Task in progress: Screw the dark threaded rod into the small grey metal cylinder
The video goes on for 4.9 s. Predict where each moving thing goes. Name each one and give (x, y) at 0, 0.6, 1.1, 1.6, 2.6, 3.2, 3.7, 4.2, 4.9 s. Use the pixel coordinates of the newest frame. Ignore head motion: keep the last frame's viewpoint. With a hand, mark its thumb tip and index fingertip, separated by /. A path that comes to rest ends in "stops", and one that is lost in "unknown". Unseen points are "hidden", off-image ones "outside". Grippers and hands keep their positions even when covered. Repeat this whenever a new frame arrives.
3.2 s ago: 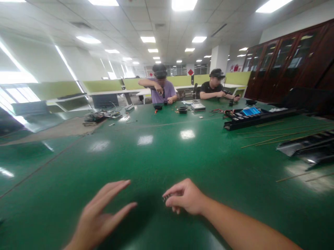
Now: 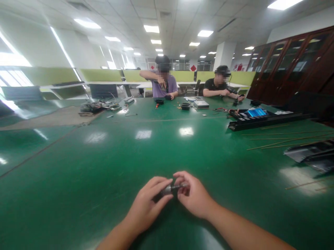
right hand: (179, 197)/(173, 178) (177, 195)/(173, 185) (179, 197)/(174, 185) (177, 194)/(174, 189) (176, 192)/(174, 189) (176, 193)/(174, 190) (176, 192)/(174, 189) stops

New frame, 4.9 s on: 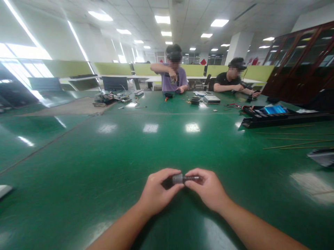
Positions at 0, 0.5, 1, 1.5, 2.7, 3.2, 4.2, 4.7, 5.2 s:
small grey metal cylinder: (178, 179) (177, 178) (177, 177) (177, 177) (175, 177) (174, 175) stops
left hand: (181, 185)/(181, 174) (181, 184)/(181, 173) (181, 183)/(181, 174) (181, 182)/(180, 173) (179, 180)/(179, 172) (178, 180)/(178, 171) stops
right hand: (187, 183)/(185, 178) (187, 182)/(186, 178) (188, 182)/(186, 179) (188, 181)/(187, 179) (189, 181)/(188, 178) (189, 179)/(189, 177) (190, 178)/(190, 176) stops

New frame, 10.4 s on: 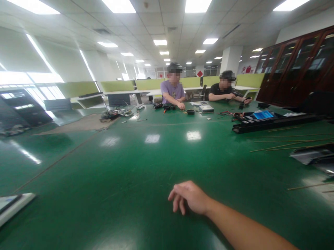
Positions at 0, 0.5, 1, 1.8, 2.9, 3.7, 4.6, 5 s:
small grey metal cylinder: hidden hidden hidden (165, 187) (151, 187) (168, 184) (169, 187) (170, 187)
dark threaded rod: hidden hidden hidden (177, 185) (150, 189) (179, 184) (182, 186) (182, 186)
right hand: (173, 184)/(170, 202) (173, 186)/(170, 202) (175, 185)/(173, 197) (184, 194)/(177, 180) (182, 196)/(175, 184) (179, 194)/(177, 181) (176, 190)/(175, 188) (177, 189)/(175, 188)

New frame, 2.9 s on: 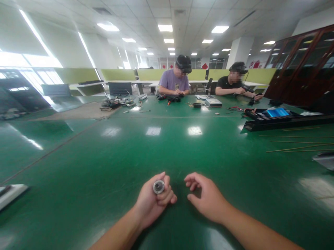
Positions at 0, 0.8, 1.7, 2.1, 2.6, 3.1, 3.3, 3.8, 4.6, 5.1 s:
small grey metal cylinder: (159, 187) (178, 184) stops
dark threaded rod: (158, 189) (191, 184) stops
left hand: (166, 174)/(165, 190) (181, 189)/(180, 181) (183, 193)/(183, 182) (183, 193)/(183, 182) (182, 192)/(183, 182) (182, 193)/(183, 182) (182, 193)/(183, 182) stops
right hand: (192, 197)/(185, 183) (189, 195)/(187, 180) (187, 191)/(185, 188) (187, 190)/(185, 188) stops

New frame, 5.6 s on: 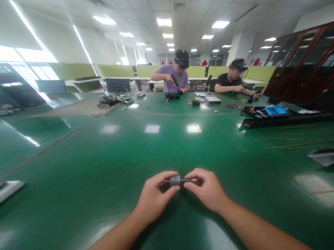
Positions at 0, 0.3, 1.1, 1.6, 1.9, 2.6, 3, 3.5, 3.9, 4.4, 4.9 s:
left hand: (177, 186)/(179, 176) (177, 186)/(179, 175) (177, 185)/(177, 174) (177, 185)/(177, 174) (177, 184)/(177, 173) (176, 184)/(176, 173) (176, 184)/(175, 173) (176, 184)/(175, 173) stops

